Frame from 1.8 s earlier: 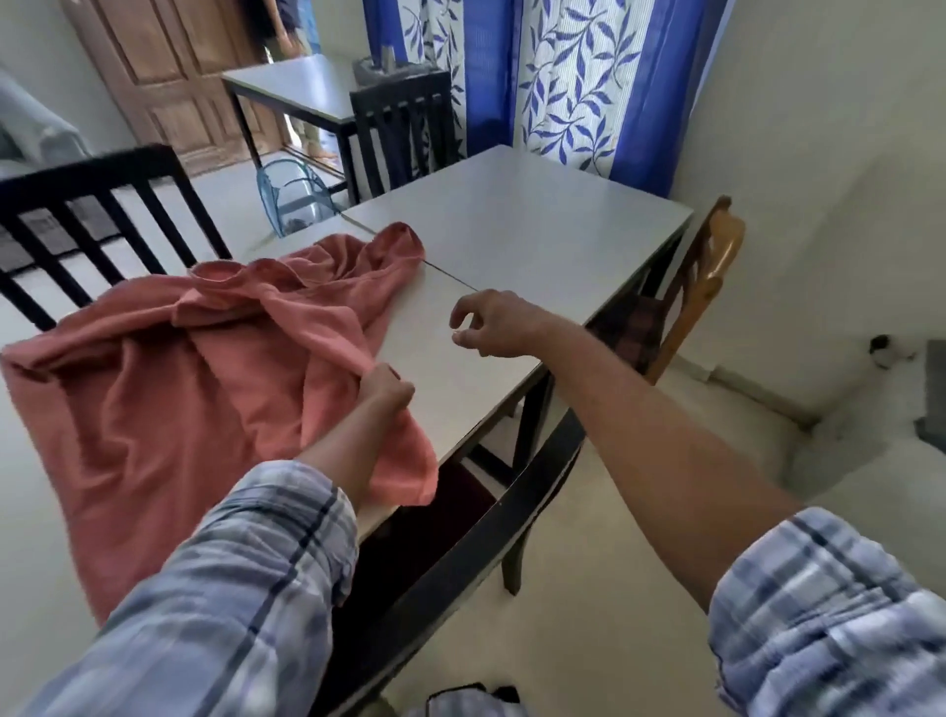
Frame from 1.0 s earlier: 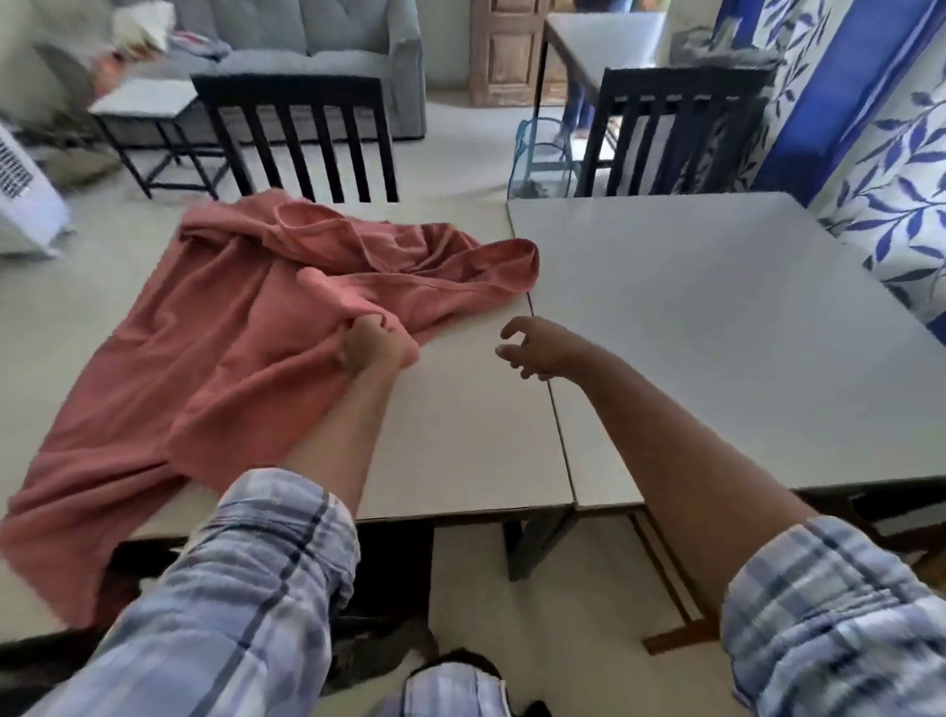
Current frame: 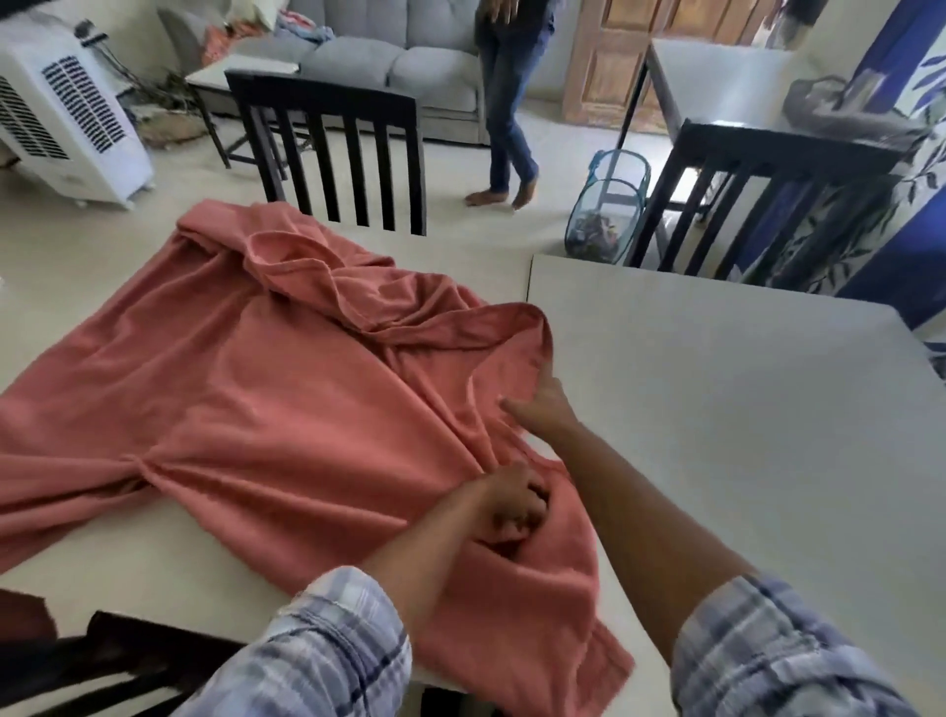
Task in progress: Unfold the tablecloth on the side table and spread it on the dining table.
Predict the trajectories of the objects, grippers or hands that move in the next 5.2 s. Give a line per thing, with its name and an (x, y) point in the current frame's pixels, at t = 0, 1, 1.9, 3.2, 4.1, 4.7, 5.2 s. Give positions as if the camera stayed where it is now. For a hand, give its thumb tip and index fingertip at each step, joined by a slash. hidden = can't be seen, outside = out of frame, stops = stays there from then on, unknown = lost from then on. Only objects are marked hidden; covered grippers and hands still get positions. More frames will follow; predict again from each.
salmon-red tablecloth: (325, 414) (402, 416) (398, 413) (339, 392) (371, 417) (386, 446) (427, 427)
left hand: (534, 519)/(544, 517) (590, 455)/(584, 456) (304, 443)/(309, 431) (207, 473)/(224, 473) (324, 529)/(327, 521) (457, 493)/(453, 470) (505, 367)/(506, 359)
right hand: (497, 400)/(535, 362) (587, 436)/(580, 412) (333, 514)/(339, 471) (546, 465)/(550, 440) (538, 503)/(558, 493) (515, 494)/(529, 471) (560, 364)/(559, 332)

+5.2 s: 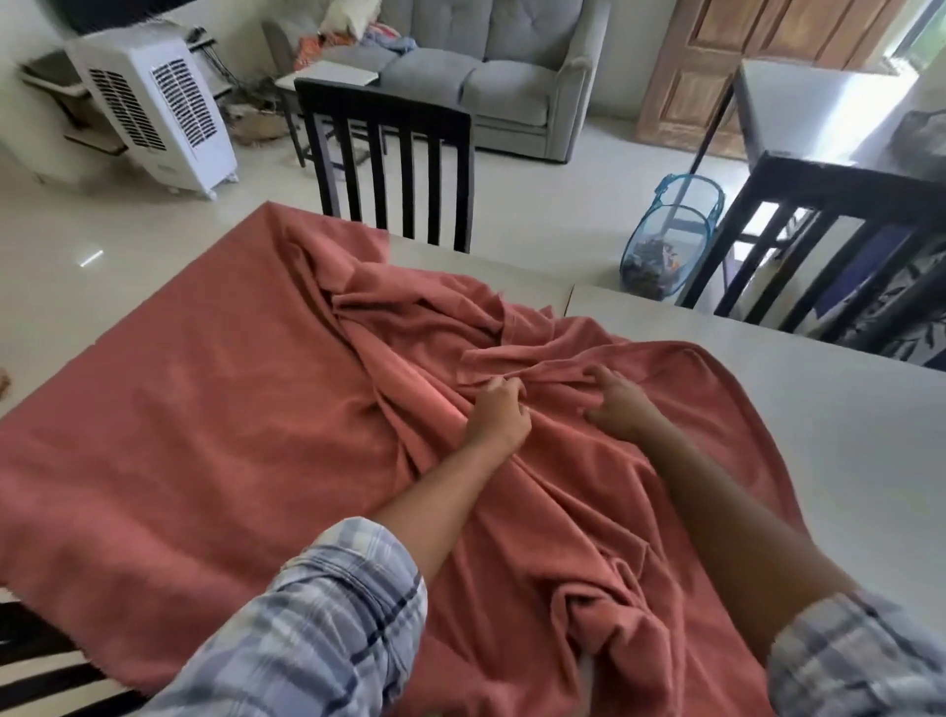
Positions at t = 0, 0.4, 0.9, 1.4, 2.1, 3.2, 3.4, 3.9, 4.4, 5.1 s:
salmon-red tablecloth: (429, 458) (456, 427) (480, 417) (526, 432) (578, 433) (565, 404) (571, 408) (614, 451) (663, 549) (622, 632)
left hand: (519, 406)/(522, 397) (513, 397)/(487, 350) (624, 416)/(619, 410) (658, 450)/(657, 401) (702, 479)/(700, 445) (557, 324)/(536, 288) (608, 357)/(597, 318) (749, 555)/(743, 518) outside outside
right hand: (580, 412)/(585, 375) (586, 417)/(604, 405) (659, 397)/(671, 379) (666, 437)/(680, 408) (739, 441)/(765, 420) (679, 353)/(696, 336) (683, 356)/(696, 341) (795, 462)/(798, 448) outside outside

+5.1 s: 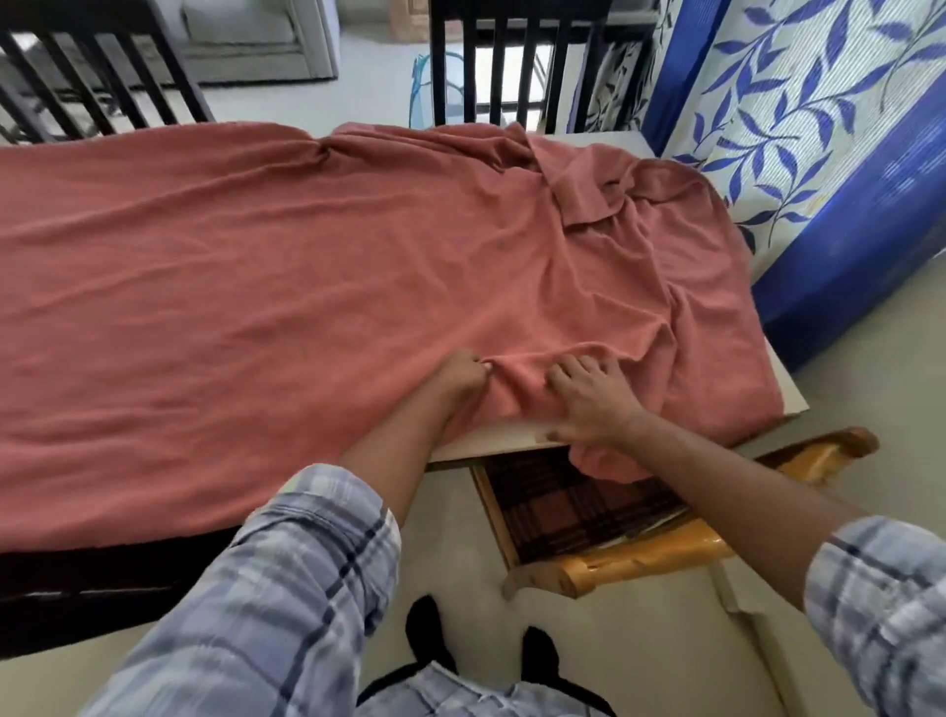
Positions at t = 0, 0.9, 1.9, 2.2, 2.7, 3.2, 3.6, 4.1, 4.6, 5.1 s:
salmon-red tablecloth: (370, 310) (407, 322) (529, 280) (514, 283) (454, 299) (409, 279) (447, 245) (510, 186) (514, 199) (447, 224)
left hand: (491, 367)/(491, 378) (623, 477)/(608, 462) (742, 342)/(729, 319) (674, 314)/(663, 307) (573, 310)/(567, 305) (491, 268)/(490, 262) (528, 210)/(528, 203) (579, 176)/(576, 159) (570, 158)/(571, 150) (423, 148)/(416, 136)
right hand: (540, 431)/(557, 379) (653, 411)/(655, 375) (774, 314)/(786, 308) (705, 301)/(702, 274) (611, 310)/(613, 290) (558, 280)/(566, 273) (570, 193)/(588, 174) (636, 102)/(656, 87) (606, 156)/(624, 145) (511, 158)/(526, 147)

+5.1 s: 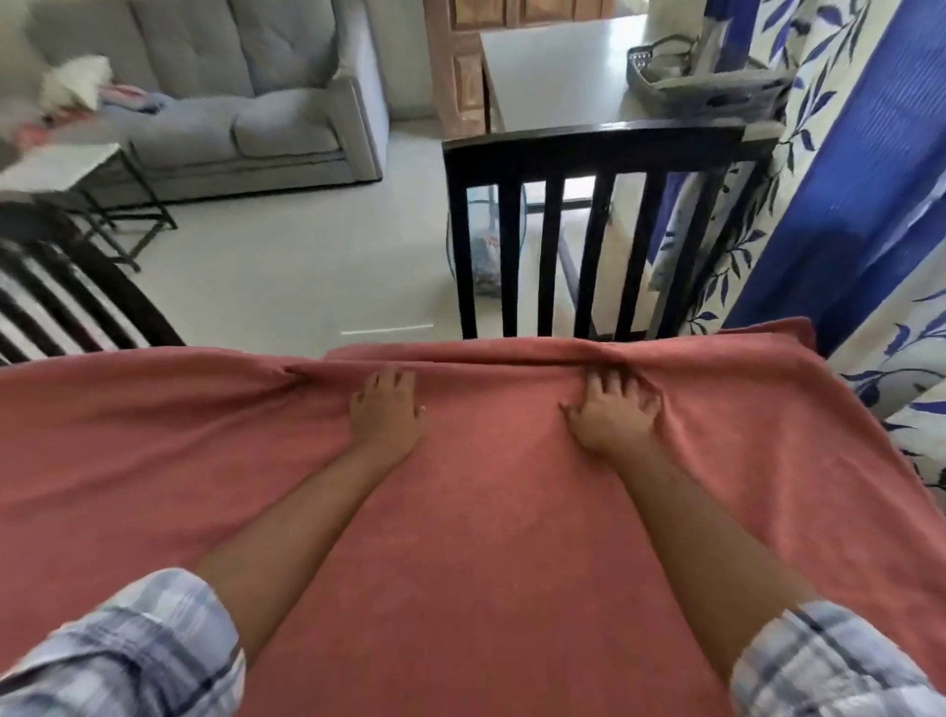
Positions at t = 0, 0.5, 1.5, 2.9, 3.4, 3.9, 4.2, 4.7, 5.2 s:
salmon-red tablecloth: (458, 517) (350, 516) (218, 697) outside (416, 413) (416, 413) (416, 413) (416, 413) outside
left hand: (420, 403)/(412, 376) (287, 411)/(275, 367) (256, 659)/(251, 577) outside unknown
right hand: (570, 403)/(595, 374) (369, 377)/(377, 366) (325, 585)/(366, 533) outside outside unknown

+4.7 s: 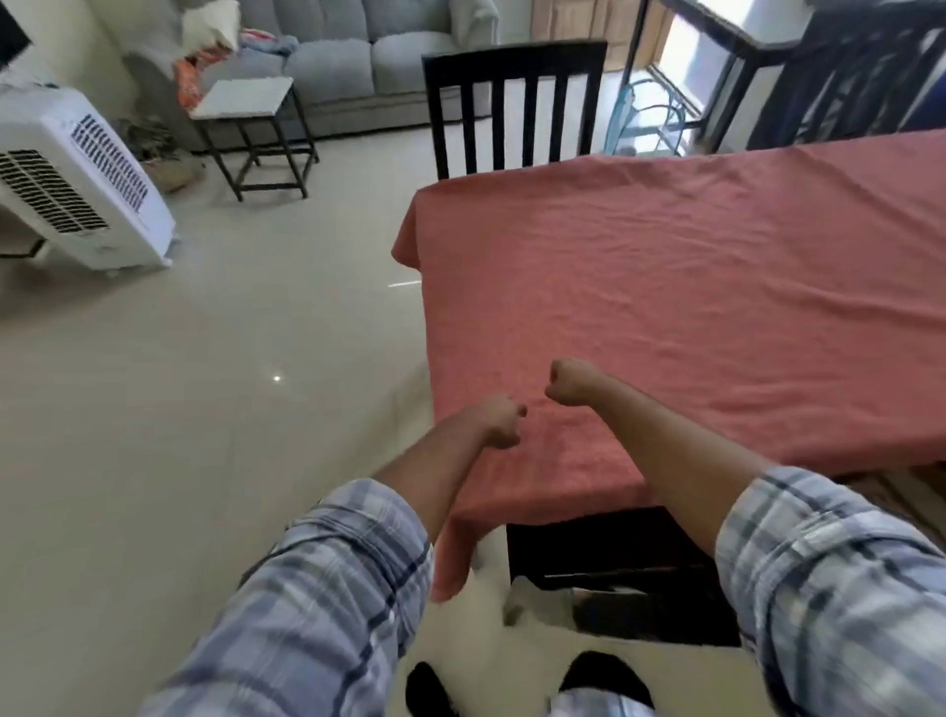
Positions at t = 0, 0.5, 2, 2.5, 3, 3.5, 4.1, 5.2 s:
salmon-red tablecloth: (695, 303) (681, 306) (609, 255) (581, 206) (577, 173) (552, 182) (919, 579) (919, 579)
black slat-back chair: (514, 103) (514, 103) (514, 103) (514, 103) (514, 103) (522, 146) (549, 130) (549, 130)
left hand: (514, 434)/(521, 409) (509, 480)/(537, 444) (456, 279)/(472, 280) (437, 180)/(448, 179) (453, 190)/(452, 196) (430, 174)/(429, 177) (489, 120)/(499, 129) (686, 33)/(698, 40)
right hand: (549, 388)/(556, 381) (569, 413)/(583, 409) (476, 293)/(497, 284) (427, 196)/(437, 210) (459, 177)/(466, 187) (460, 175)/(476, 175) (481, 169)/(484, 186) (694, 45)/(689, 47)

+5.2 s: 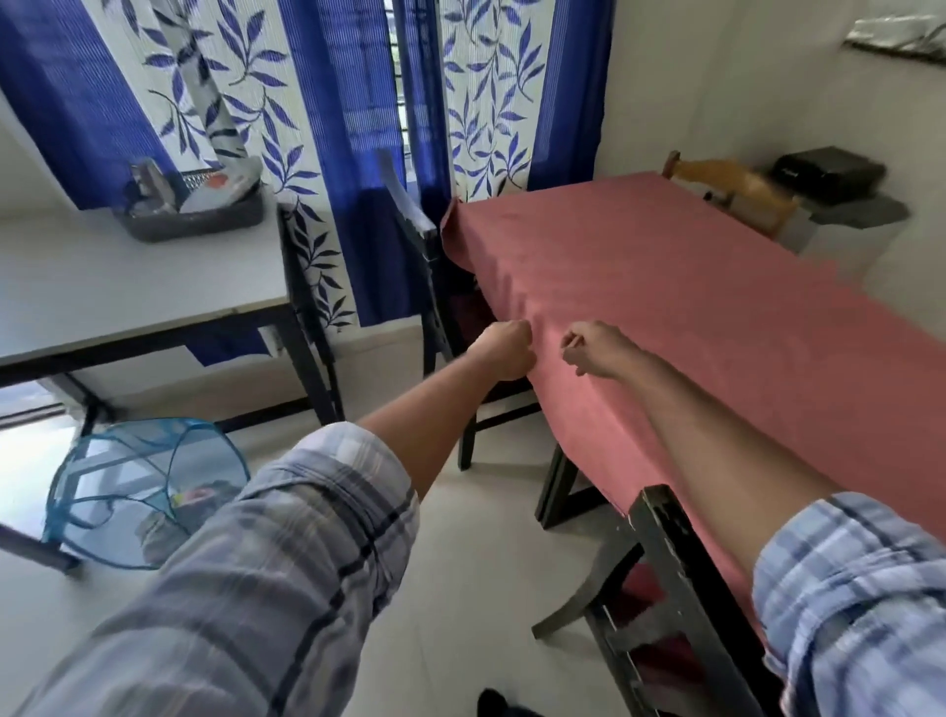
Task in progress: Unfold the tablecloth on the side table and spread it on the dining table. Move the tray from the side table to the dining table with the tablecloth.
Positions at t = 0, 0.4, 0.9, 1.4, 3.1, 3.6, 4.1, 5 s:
salmon-red tablecloth: (724, 340) (724, 340) (724, 340) (724, 340) (536, 182) stops
left hand: (529, 355)/(525, 344) (488, 222)/(488, 213) (473, 182)/(474, 180) (475, 198)/(475, 199) (452, 216)/(453, 218) (455, 221)/(458, 233) (455, 186)/(455, 194) (247, 152)/(240, 152)
right hand: (567, 350)/(563, 357) (502, 263)/(502, 267) (485, 210)/(485, 212) (483, 200)/(486, 199) (459, 209)/(464, 208) (462, 216)/(470, 207) (445, 186)/(451, 181) (278, 156)/(280, 148)

